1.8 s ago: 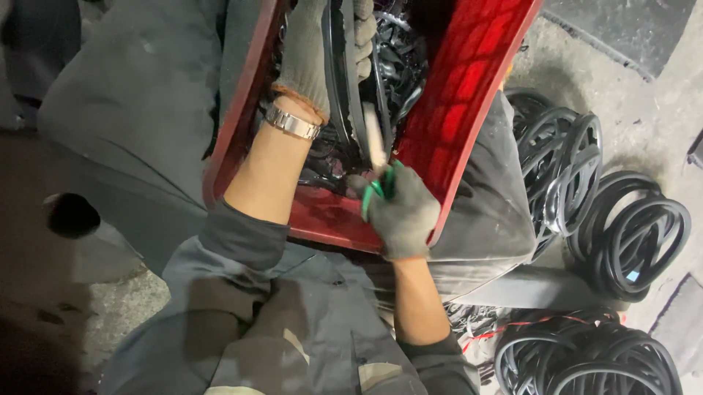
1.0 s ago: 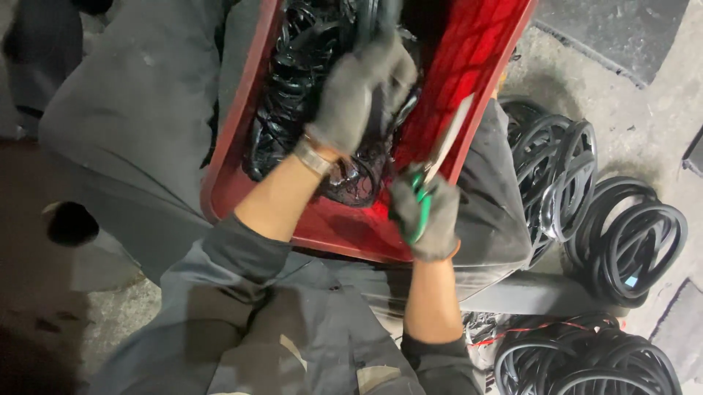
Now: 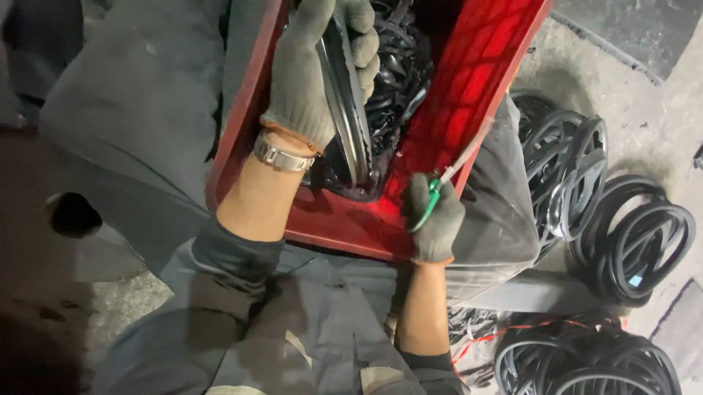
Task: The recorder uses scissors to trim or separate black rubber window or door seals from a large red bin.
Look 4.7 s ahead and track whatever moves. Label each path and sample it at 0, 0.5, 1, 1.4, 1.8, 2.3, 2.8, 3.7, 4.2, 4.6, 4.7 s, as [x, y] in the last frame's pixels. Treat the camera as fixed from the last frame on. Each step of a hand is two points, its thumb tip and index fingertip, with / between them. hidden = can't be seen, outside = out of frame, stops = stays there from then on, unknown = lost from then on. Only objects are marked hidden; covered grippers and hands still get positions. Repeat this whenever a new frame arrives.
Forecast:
green-handled scissors: [444, 179] [388, 169] [460, 144] [370, 193] [354, 190] [363, 193] [361, 196] [451, 183] [411, 159] [430, 159] [430, 157]
black rubber ring seal: [345, 93] [347, 83] [435, 37] [351, 55] [359, 80] [373, 129] [395, 203] [424, 99] [419, 93] [424, 100] [422, 98]
left hand: outside/[355, 31] outside/[374, 29] [449, 92]/[448, 106] [360, 4]/[354, 41] unknown
right hand: [409, 177]/[410, 185] [364, 166]/[377, 167] [443, 153]/[439, 154] [361, 208]/[369, 213] [347, 209]/[353, 216] [353, 211]/[360, 219] [356, 211]/[363, 212] [414, 192]/[413, 191] [412, 161]/[427, 166] [425, 164]/[439, 169] [423, 165]/[435, 168]

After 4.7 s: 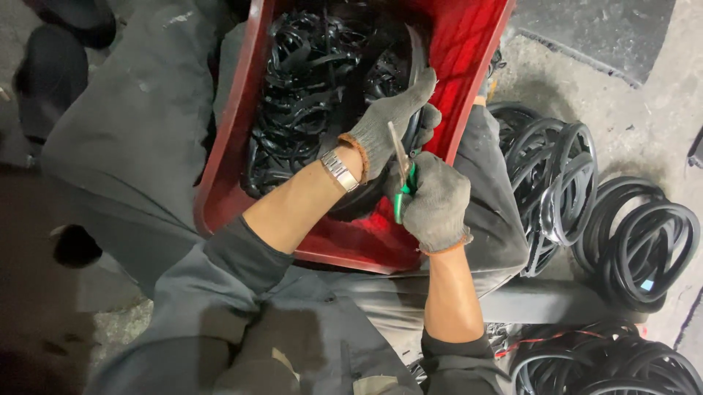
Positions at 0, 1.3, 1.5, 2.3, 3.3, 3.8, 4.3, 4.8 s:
green-handled scissors: [402, 167] [409, 137] [355, 178] [420, 187] [354, 268] [411, 196] [521, 226] [436, 176]
black rubber ring seal: [390, 115] [395, 88] [392, 82] [373, 83] [410, 93] [385, 106] [435, 152] [402, 145]
left hand: [436, 71]/[430, 123] [416, 97]/[417, 125] [413, 82]/[413, 96] outside/[381, 20] outside/[435, 24] outside/[452, 65] [391, 158]/[406, 123] [392, 122]/[409, 99]
right hand: [397, 175]/[407, 177] [400, 145]/[408, 152] [363, 187]/[371, 178] [389, 185]/[402, 190] [362, 246]/[366, 244] [397, 212]/[409, 214] [491, 220]/[496, 210] [405, 187]/[424, 180]

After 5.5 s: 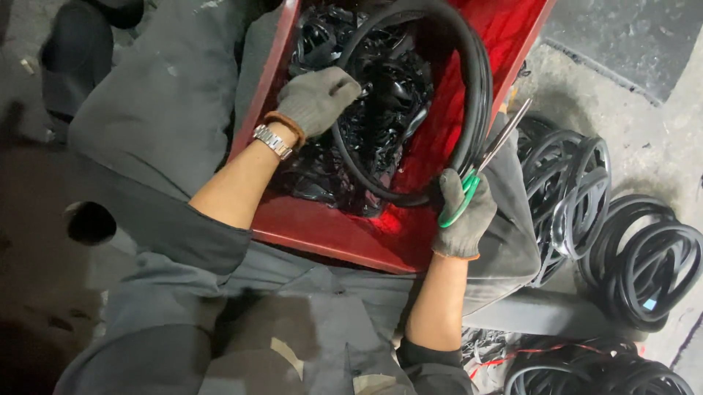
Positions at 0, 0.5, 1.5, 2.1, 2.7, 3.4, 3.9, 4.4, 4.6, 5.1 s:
green-handled scissors: [481, 167] [471, 168] [466, 171] [452, 172] [429, 175] [441, 206] [451, 202] [460, 195] [458, 199] [447, 203]
black rubber ring seal: [412, 101] [402, 104] [397, 113] [392, 116] [381, 114] [391, 150] [392, 139] [397, 148] [398, 155] [397, 165]
left hand: [354, 87]/[346, 85] [371, 89]/[365, 103] [411, 164]/[397, 162] [443, 70]/[454, 94] [387, 88]/[385, 86] [372, 58]/[394, 84] [366, 74]/[360, 78] [327, 145]/[325, 137] [352, 131]/[332, 115] [405, 91]/[408, 71]
right hand: [446, 174]/[455, 170] [438, 175]/[448, 169] [435, 173]/[434, 174] [420, 181]/[421, 182] [404, 190]/[411, 195] [414, 215]/[422, 211] [422, 213]/[431, 207] [433, 206]/[440, 205] [430, 206]/[436, 206] [422, 214]/[431, 214]

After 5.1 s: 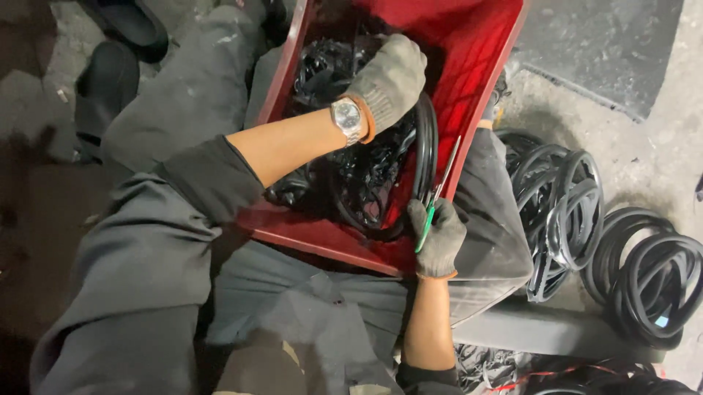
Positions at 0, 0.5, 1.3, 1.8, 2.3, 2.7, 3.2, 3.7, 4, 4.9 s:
green-handled scissors: [437, 194] [428, 204] [430, 200] [411, 191] [413, 187] [414, 189] [411, 196] [413, 187] stops
black rubber ring seal: [390, 159] [387, 159] [394, 101] [397, 111] [396, 115] stops
left hand: [395, 89]/[398, 71] [401, 99]/[398, 127] [394, 65]/[435, 62] [408, 78]/[448, 86] [412, 81]/[451, 91] [404, 83]/[446, 89] [410, 82]/[450, 94] [411, 95]/[449, 113] [414, 97]/[444, 116] [411, 104]/[438, 129]
right hand: [414, 204]/[422, 205] [402, 214]/[410, 210] [414, 210]/[436, 198] [396, 205]/[415, 201] [397, 200]/[416, 200] [400, 203]/[417, 206] [399, 211]/[417, 208] [397, 201]/[418, 203] [398, 193]/[418, 193] [401, 197]/[420, 201]

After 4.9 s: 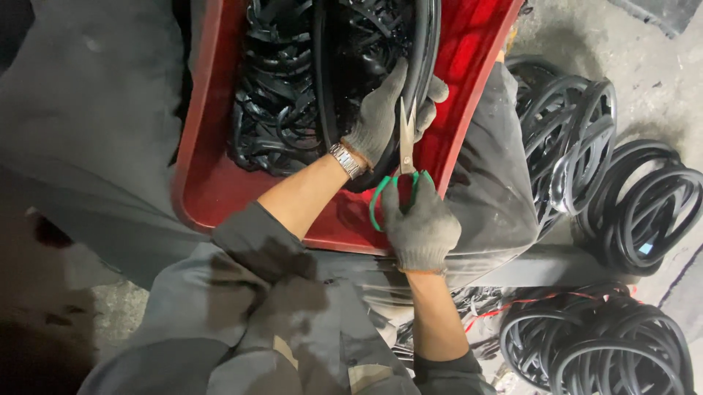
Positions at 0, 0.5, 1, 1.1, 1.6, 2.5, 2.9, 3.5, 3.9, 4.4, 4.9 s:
green-handled scissors: [406, 162] [404, 148] [412, 141] [415, 140] [435, 139] [425, 145] [397, 154] [381, 189] [383, 174] [387, 169] [386, 177]
black rubber ring seal: [382, 77] [378, 77] [378, 78] [377, 77] [381, 83] [383, 77] [375, 92] [360, 95] [359, 92] [356, 98] [360, 99]
left hand: [401, 58]/[437, 92] [399, 61]/[435, 98] [398, 66]/[428, 96] [395, 67]/[427, 93] [403, 86]/[417, 96] [414, 112]/[401, 108] [365, 23]/[431, 29] [350, 36]/[409, 39] [351, 40]/[409, 44] stops
right hand: [390, 181]/[412, 183] [383, 170]/[415, 170] [392, 161]/[413, 161] [399, 161]/[418, 162] [414, 156]/[428, 148] [394, 164]/[405, 154] [366, 182]/[380, 162] [364, 210]/[389, 195] [366, 195]/[390, 189] [373, 194]/[396, 186] [374, 199]/[402, 184]

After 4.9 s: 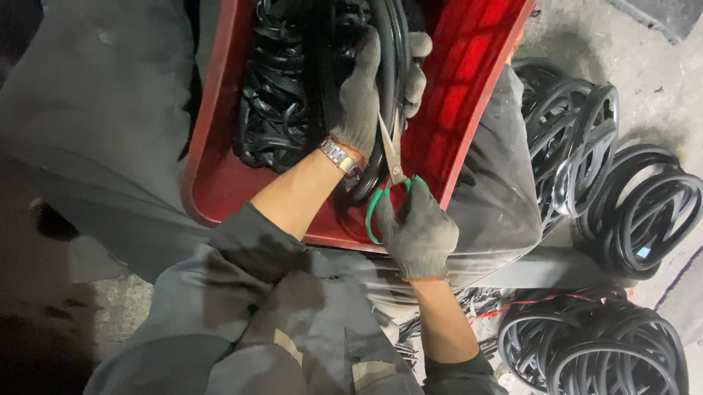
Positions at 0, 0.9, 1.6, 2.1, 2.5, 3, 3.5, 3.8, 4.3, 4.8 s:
green-handled scissors: [395, 172] [410, 140] [407, 175] [408, 166] [393, 165] [402, 157] [401, 168] [400, 150] [397, 143] [395, 149]
left hand: [368, 32]/[424, 45] [386, 51]/[429, 71] [355, 4]/outside [398, 30]/[454, 35] [375, 17]/[434, 9] [374, 15]/[435, 10] [370, 19]/[436, 36] [374, 31]/[429, 56] [370, 26]/[420, 54] [373, 19]/[418, 50]
right hand: [383, 194]/[411, 180] [394, 166]/[423, 158] [394, 200]/[419, 185] [389, 187]/[418, 178] [373, 184]/[399, 184] [387, 177]/[407, 174] [386, 187]/[411, 179] [381, 174]/[410, 165] [379, 167]/[409, 159] [378, 171]/[404, 164]

